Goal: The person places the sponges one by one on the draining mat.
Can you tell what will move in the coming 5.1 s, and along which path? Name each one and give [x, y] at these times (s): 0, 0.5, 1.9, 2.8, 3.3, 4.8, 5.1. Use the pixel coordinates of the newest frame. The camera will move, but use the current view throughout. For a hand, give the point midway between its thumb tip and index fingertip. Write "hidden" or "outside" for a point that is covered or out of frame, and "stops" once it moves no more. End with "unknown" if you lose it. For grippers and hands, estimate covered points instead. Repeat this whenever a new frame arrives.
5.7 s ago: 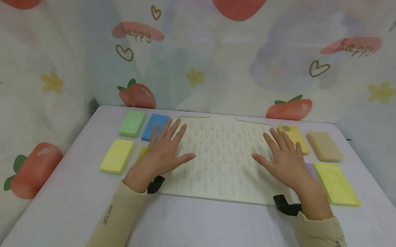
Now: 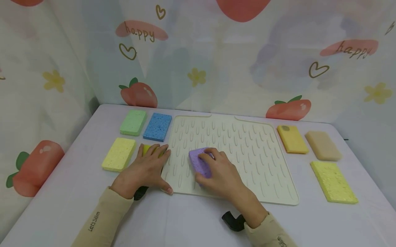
purple sponge: [202, 164] [189, 164] [183, 167] stops
right hand: [205, 165] [191, 165] [187, 169] [185, 169] [194, 163] [273, 165] [292, 169]

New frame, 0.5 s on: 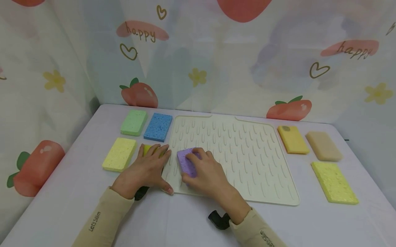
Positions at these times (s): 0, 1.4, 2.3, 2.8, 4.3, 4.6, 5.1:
purple sponge: [189, 164] [184, 167] stops
right hand: [192, 165] [188, 169] [185, 169] [195, 164] [274, 165] [293, 170] [315, 172]

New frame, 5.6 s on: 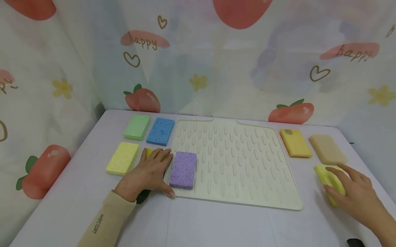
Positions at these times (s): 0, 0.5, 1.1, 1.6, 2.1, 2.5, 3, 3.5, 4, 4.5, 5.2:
yellow porous sponge: [338, 186] [338, 186] [337, 187] [334, 183] [322, 177] [310, 173] [294, 171] [274, 169] [255, 168] [240, 169] [222, 171]
right hand: [331, 176] [328, 176] [331, 178] [329, 176] [319, 172] [307, 168] [291, 165] [272, 162] [256, 163] [242, 165] [224, 166]

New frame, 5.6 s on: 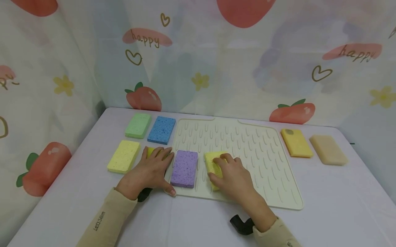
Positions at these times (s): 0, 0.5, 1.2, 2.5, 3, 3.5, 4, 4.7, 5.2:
right hand: [219, 167] [216, 172] [221, 167] [276, 159] [285, 152] [293, 147] [294, 144] [293, 145] [293, 147]

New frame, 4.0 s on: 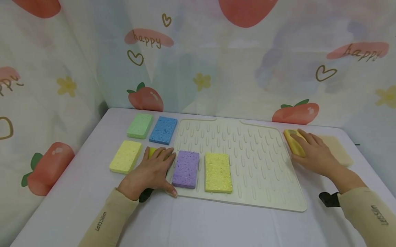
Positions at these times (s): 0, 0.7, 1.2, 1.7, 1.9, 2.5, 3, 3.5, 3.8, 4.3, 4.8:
orange-yellow sponge with round sticker: [299, 143] [298, 143] [299, 143] [300, 143] [300, 143] [301, 142] [296, 145] [283, 149] [277, 152] [264, 160] [254, 168]
right hand: [297, 145] [296, 146] [296, 148] [297, 148] [298, 147] [297, 148] [293, 153] [282, 157] [276, 161] [264, 168] [254, 175]

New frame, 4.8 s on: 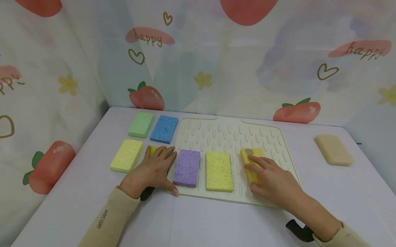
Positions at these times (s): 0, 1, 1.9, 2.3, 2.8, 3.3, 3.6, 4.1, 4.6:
orange-yellow sponge with round sticker: [255, 167] [249, 173] stops
right hand: [255, 174] [245, 182] [247, 174] [268, 159] [297, 149] [321, 147] [335, 149] [345, 150] [337, 148]

